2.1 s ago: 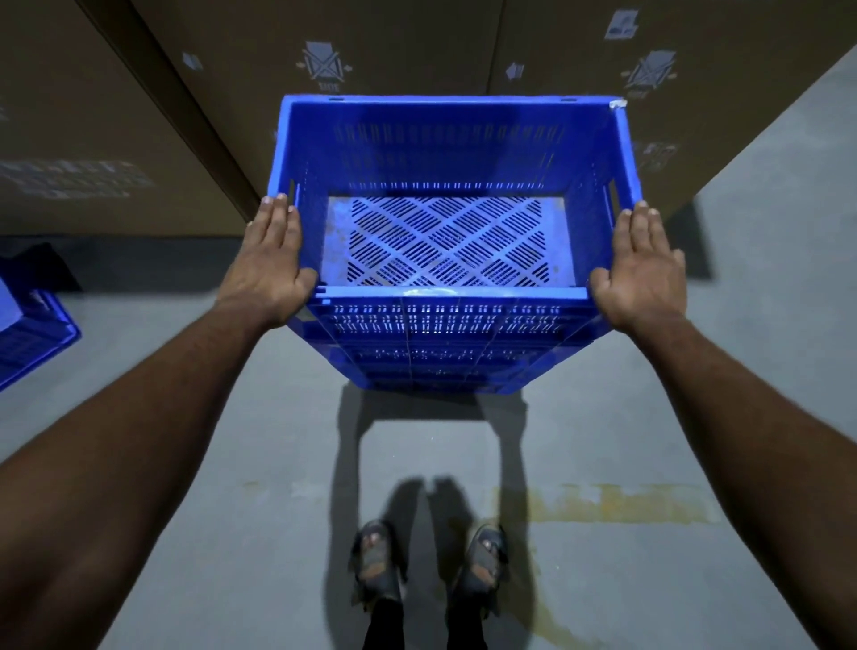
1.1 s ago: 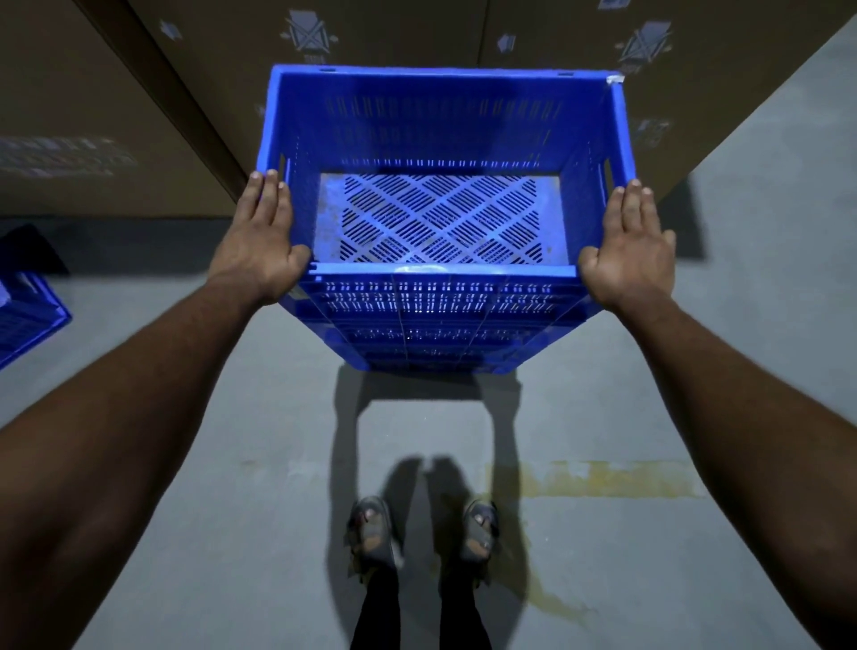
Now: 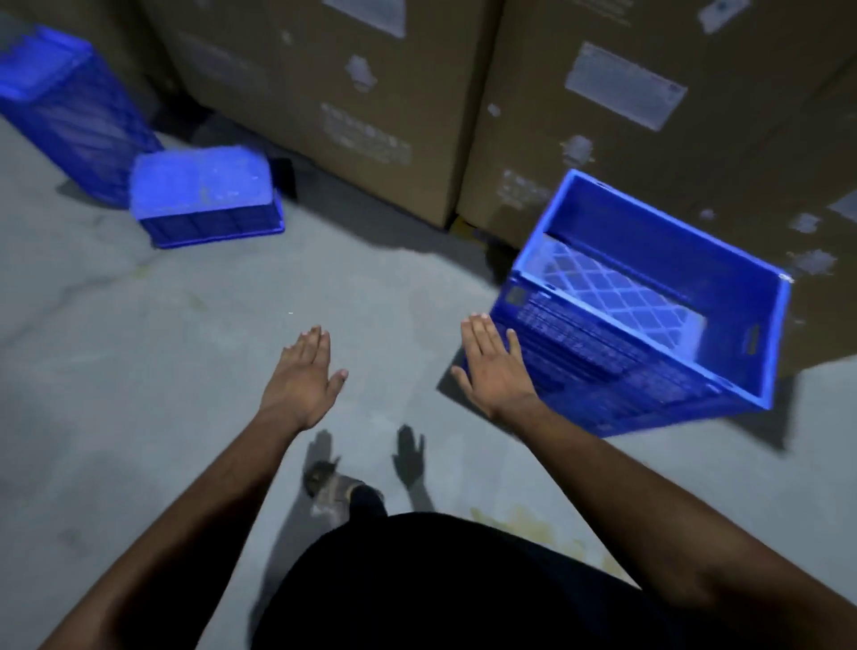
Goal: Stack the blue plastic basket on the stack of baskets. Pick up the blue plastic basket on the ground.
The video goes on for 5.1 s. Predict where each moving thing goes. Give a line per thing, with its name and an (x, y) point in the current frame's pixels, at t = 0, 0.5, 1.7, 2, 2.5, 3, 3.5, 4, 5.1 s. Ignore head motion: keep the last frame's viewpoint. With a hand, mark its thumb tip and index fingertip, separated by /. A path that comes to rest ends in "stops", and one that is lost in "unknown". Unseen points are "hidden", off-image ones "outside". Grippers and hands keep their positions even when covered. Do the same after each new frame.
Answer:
blue plastic basket with lattice bottom: (78, 118) (78, 118) (78, 118) (78, 118) (78, 118) (91, 107) (48, 170) (78, 240) (64, 228)
left hand: (341, 367)/(320, 331) outside outside outside outside outside outside outside/(9, 133) (49, 141)/(37, 162)
right hand: (458, 365)/(471, 321) (98, 337)/(88, 292) outside outside outside (14, 58)/(33, 51) outside (18, 226)/(27, 238) (20, 221)/(29, 236)

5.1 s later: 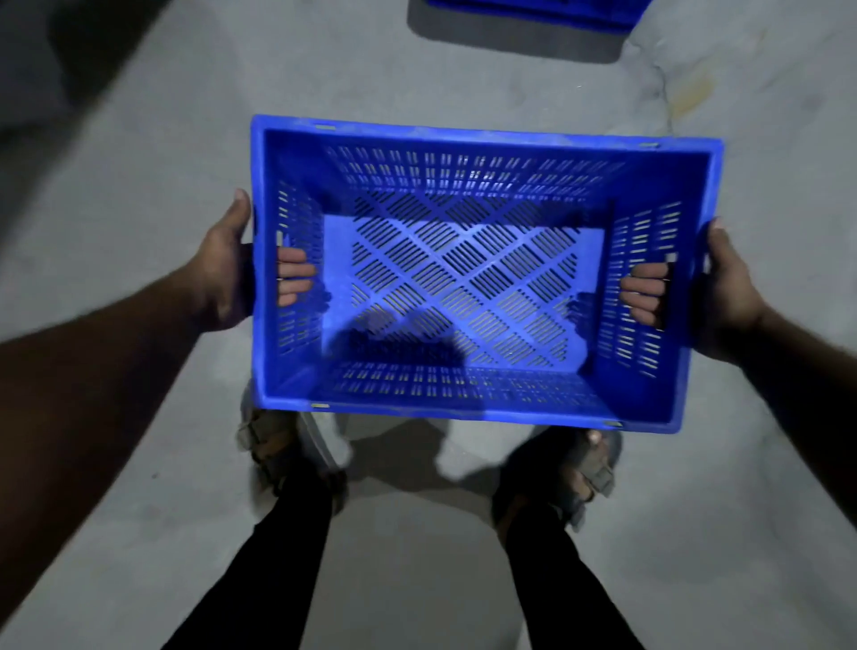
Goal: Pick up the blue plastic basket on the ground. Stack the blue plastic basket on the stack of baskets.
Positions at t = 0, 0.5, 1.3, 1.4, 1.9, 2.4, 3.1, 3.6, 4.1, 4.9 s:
blue plastic basket with lattice bottom: (475, 277) (449, 284) hidden hidden hidden hidden hidden hidden hidden hidden
left hand: (251, 195)/(308, 268) (180, 175)/(233, 264) unknown
right hand: (714, 221)/(624, 278) (743, 211)/(699, 291) unknown

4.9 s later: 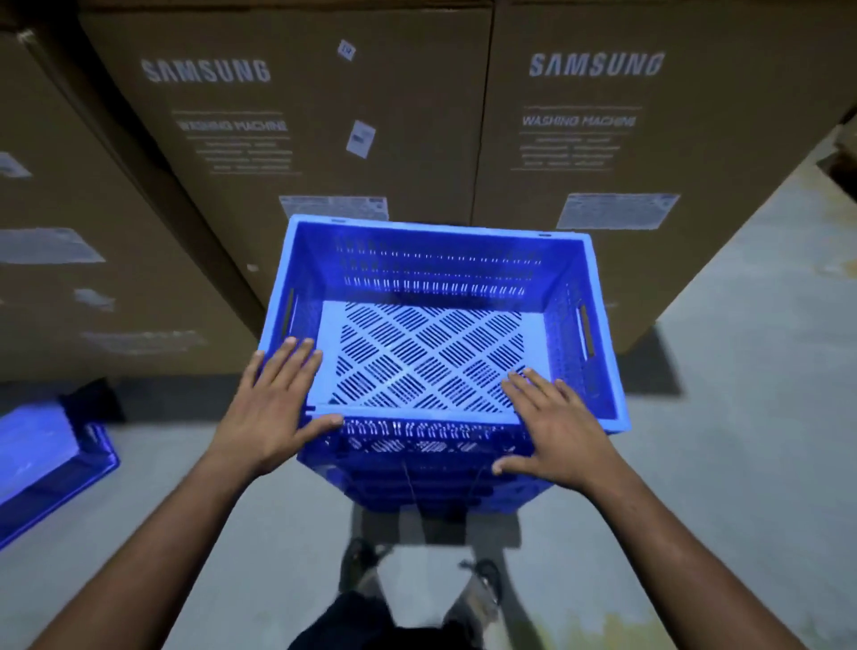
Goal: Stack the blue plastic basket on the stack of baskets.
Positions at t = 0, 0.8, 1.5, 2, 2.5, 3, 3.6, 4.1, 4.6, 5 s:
blue plastic basket with lattice bottom: (437, 342) (442, 337) (454, 333) (453, 330) (454, 338) (447, 335) (445, 339) (445, 339) (445, 339) hidden
left hand: (338, 412)/(313, 351) (335, 421)/(310, 365) (349, 417)/(323, 362) (344, 403)/(319, 354) (354, 421)/(323, 374) (342, 414)/(313, 360) (322, 446)/(287, 401) outside outside outside
right hand: (491, 457)/(509, 384) (527, 409)/(543, 398) (557, 413)/(557, 388) (546, 396)/(558, 365) (549, 406)/(565, 372) (534, 419)/(546, 390) (452, 439)/(460, 385) (183, 591)/(163, 537) outside outside

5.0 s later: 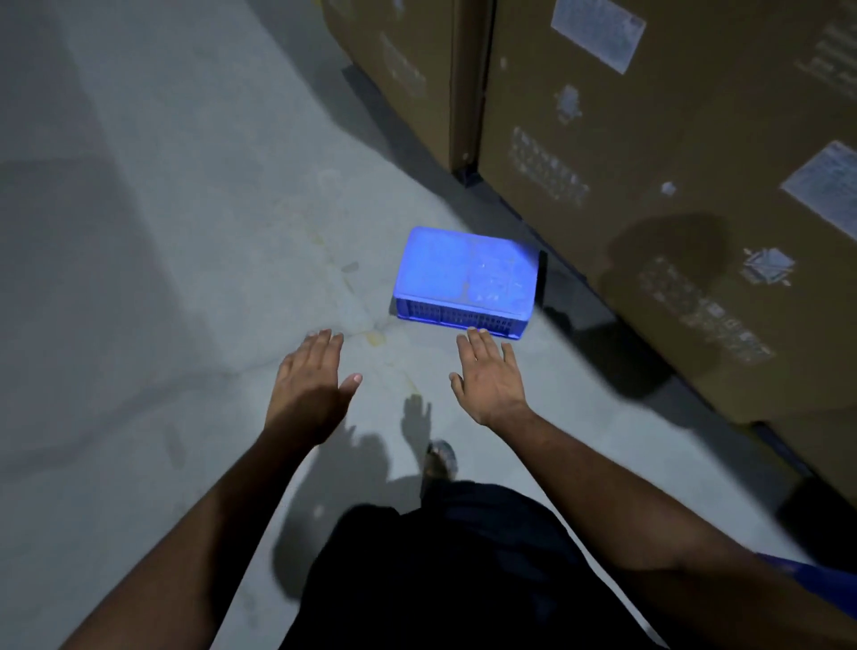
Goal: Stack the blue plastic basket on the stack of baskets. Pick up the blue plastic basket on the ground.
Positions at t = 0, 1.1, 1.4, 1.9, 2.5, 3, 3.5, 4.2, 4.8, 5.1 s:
blue plastic basket with solid bottom: (466, 279) (466, 279) (457, 285) (458, 301) (434, 372) (418, 411) (431, 423) (423, 423) (401, 408) (402, 405)
left hand: (355, 377)/(334, 345) (429, 272)/(419, 259) (424, 267)/(409, 263) (428, 259)/(421, 254) (439, 314)/(447, 307) (468, 367)/(463, 361) (492, 360)/(482, 362) (462, 351)/(468, 348) (416, 399)/(441, 417) (405, 384)/(421, 394)
right hand: (455, 374)/(466, 337) (506, 282)/(524, 277) (510, 291)/(535, 284) (484, 318)/(516, 330) (408, 403)/(421, 442) (389, 452)/(385, 490) (399, 504)/(391, 509) (367, 480)/(363, 500) (398, 419)/(417, 445) (390, 411)/(401, 423)

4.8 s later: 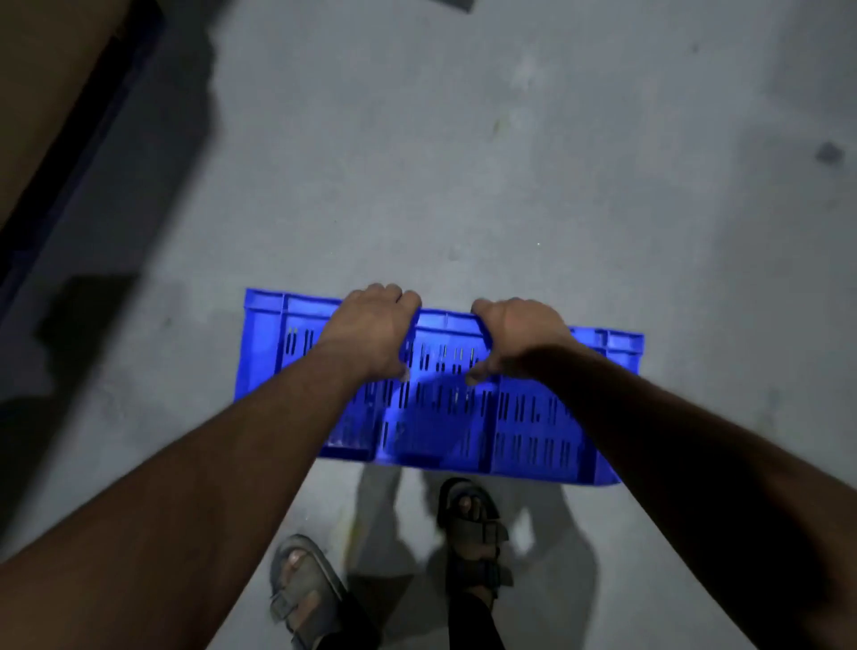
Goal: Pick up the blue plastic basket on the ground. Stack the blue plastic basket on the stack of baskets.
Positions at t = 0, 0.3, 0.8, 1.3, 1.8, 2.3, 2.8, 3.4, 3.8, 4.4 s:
blue plastic basket with solid bottom: (439, 391) (436, 390) (435, 357) (440, 363) (428, 390) hidden hidden hidden hidden hidden
left hand: (409, 370)/(411, 302) (397, 409)/(395, 362) (390, 438)/(408, 424) (332, 392)/(308, 367) (255, 336)/(288, 368) unknown
right hand: (468, 376)/(482, 316) (468, 401)/(471, 364) (468, 433)/(472, 446) (530, 379)/(545, 374) (598, 348)/(558, 373) unknown

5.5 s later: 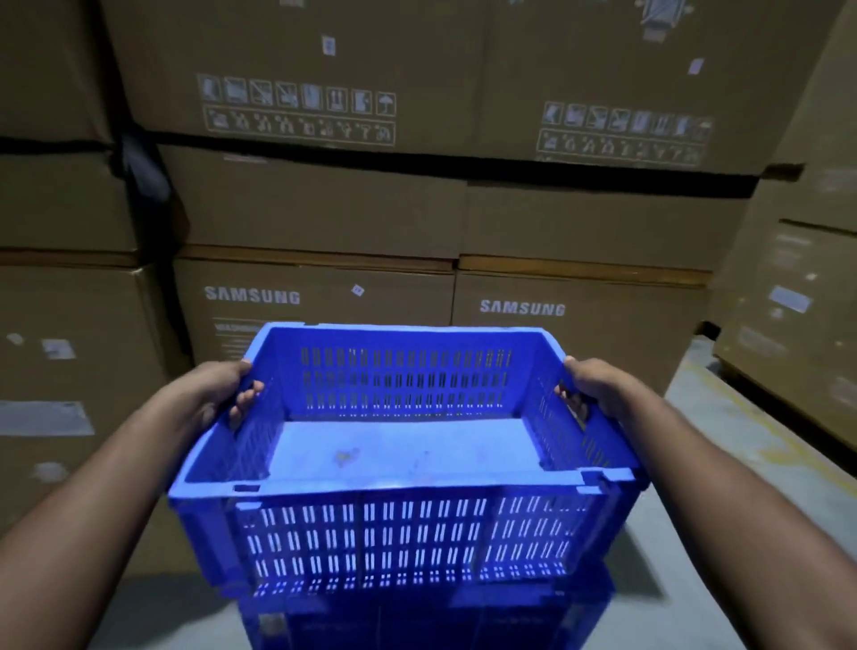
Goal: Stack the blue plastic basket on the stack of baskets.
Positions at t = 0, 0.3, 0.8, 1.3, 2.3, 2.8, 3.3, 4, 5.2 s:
blue plastic basket with solid bottom: (408, 449) (412, 456) (427, 440) (454, 441) (429, 451) (431, 457) (439, 465) (434, 466) (447, 476)
left hand: (247, 362)/(258, 387) (254, 373)/(269, 400) (265, 372)/(268, 395) (354, 476)/(331, 431) (358, 476)/(304, 427) (354, 484)/(298, 448) (354, 488)/(298, 446) (361, 499)/(291, 486) (381, 520)/(293, 521)
right hand: (567, 359)/(560, 395) (561, 369)/(559, 406) (562, 366)/(567, 388) (515, 475)/(504, 431) (503, 479)/(517, 432) (503, 494)/(518, 445) (500, 499)/(522, 453) (509, 497)/(524, 447) (529, 519)/(542, 465)

